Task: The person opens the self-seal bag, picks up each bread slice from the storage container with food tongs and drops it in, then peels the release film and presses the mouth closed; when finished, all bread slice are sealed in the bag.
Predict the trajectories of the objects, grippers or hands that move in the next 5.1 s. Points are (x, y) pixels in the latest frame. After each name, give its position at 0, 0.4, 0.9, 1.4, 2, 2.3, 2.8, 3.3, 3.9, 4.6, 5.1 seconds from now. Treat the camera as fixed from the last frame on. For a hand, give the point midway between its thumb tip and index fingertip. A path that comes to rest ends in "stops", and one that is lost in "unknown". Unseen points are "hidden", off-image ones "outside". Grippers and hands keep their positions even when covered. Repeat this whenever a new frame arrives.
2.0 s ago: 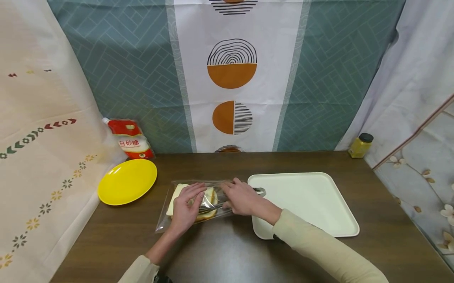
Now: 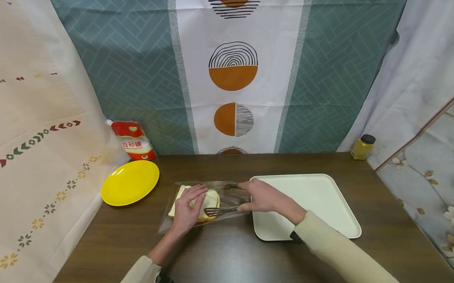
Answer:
metal food tongs: (245, 200) (264, 201) (294, 202) (315, 195) (346, 196) (360, 198) (373, 203) (381, 212) (381, 216) stops
right hand: (236, 199) (258, 201) (286, 199) (309, 190) (341, 192) (354, 194) (373, 198) (382, 207) (383, 214) stops

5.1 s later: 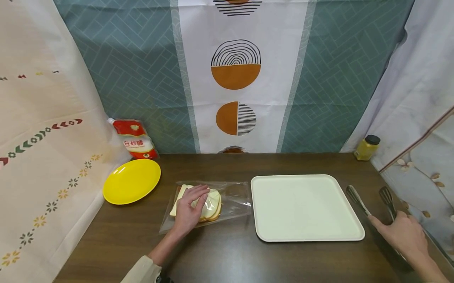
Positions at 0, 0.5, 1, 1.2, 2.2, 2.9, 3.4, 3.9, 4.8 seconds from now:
left hand: (206, 193) (206, 193) (206, 194) (206, 193) (207, 194) (207, 192) (224, 175) (233, 185) (230, 183)
right hand: (385, 218) (385, 219) (368, 207) (334, 211) (232, 223) (236, 218) (234, 220) (234, 221) (230, 225)

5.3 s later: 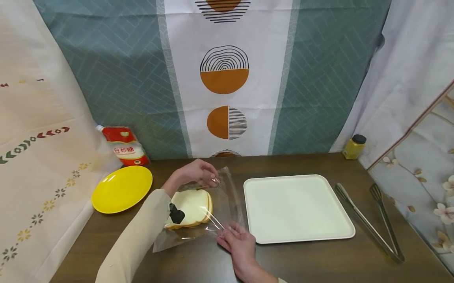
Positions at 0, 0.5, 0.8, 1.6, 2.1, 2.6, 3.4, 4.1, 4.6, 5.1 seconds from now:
clear self-seal bag with bread slices: (199, 209) (195, 210) (196, 204) (217, 184) (222, 202) (235, 231) (243, 242) (245, 247) stops
left hand: (213, 178) (193, 169) (177, 166) (180, 162) (181, 181) (191, 214) (202, 219) (204, 220) (207, 223) (209, 223)
right hand: (224, 227) (231, 212) (231, 200) (253, 149) (260, 170) (280, 201) (286, 201) (198, 214) (199, 219) (203, 218)

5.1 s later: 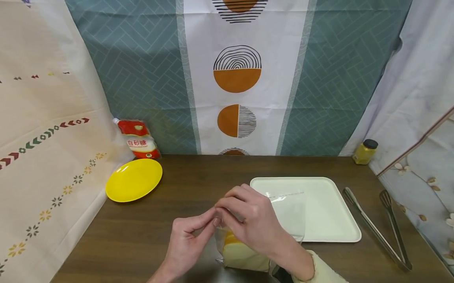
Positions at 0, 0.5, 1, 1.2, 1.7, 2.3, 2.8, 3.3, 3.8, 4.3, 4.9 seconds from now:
thin clear release film strip: hidden hidden (273, 193) (273, 193) (239, 195) (253, 192) (268, 187) (296, 179) (318, 177) (335, 177) (346, 179)
right hand: (212, 209) (216, 204) (219, 201) (222, 197) (235, 185) (265, 173) (291, 164) (326, 158) (356, 155) (380, 157) (398, 158)

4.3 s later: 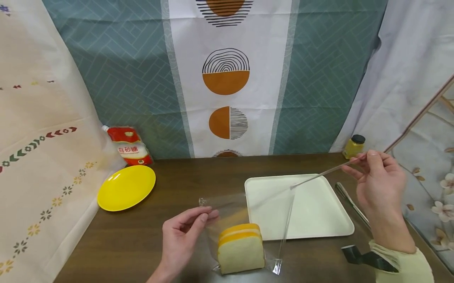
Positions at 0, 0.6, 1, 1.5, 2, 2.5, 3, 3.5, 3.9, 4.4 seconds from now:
thin clear release film strip: (324, 173) (324, 176) (342, 192) (333, 209) (325, 225) (329, 234) (327, 244) (330, 246) (331, 245) (325, 269)
right hand: (366, 151) (382, 152) (385, 156) (368, 178) (365, 206) (378, 225) (378, 234) (375, 238) (372, 235) (360, 239)

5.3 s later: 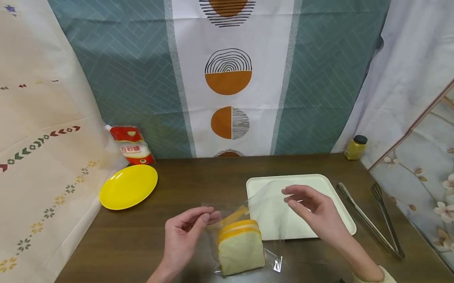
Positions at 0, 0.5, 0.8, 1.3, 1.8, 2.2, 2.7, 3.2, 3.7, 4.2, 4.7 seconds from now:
left hand: (209, 214) (201, 211) (199, 211) (198, 208) (198, 210) (196, 210) (196, 213) (193, 213) (199, 213) stops
right hand: (288, 198) (286, 200) (288, 202) (288, 201) (289, 203) (289, 206) (290, 206) (292, 206) (291, 206) stops

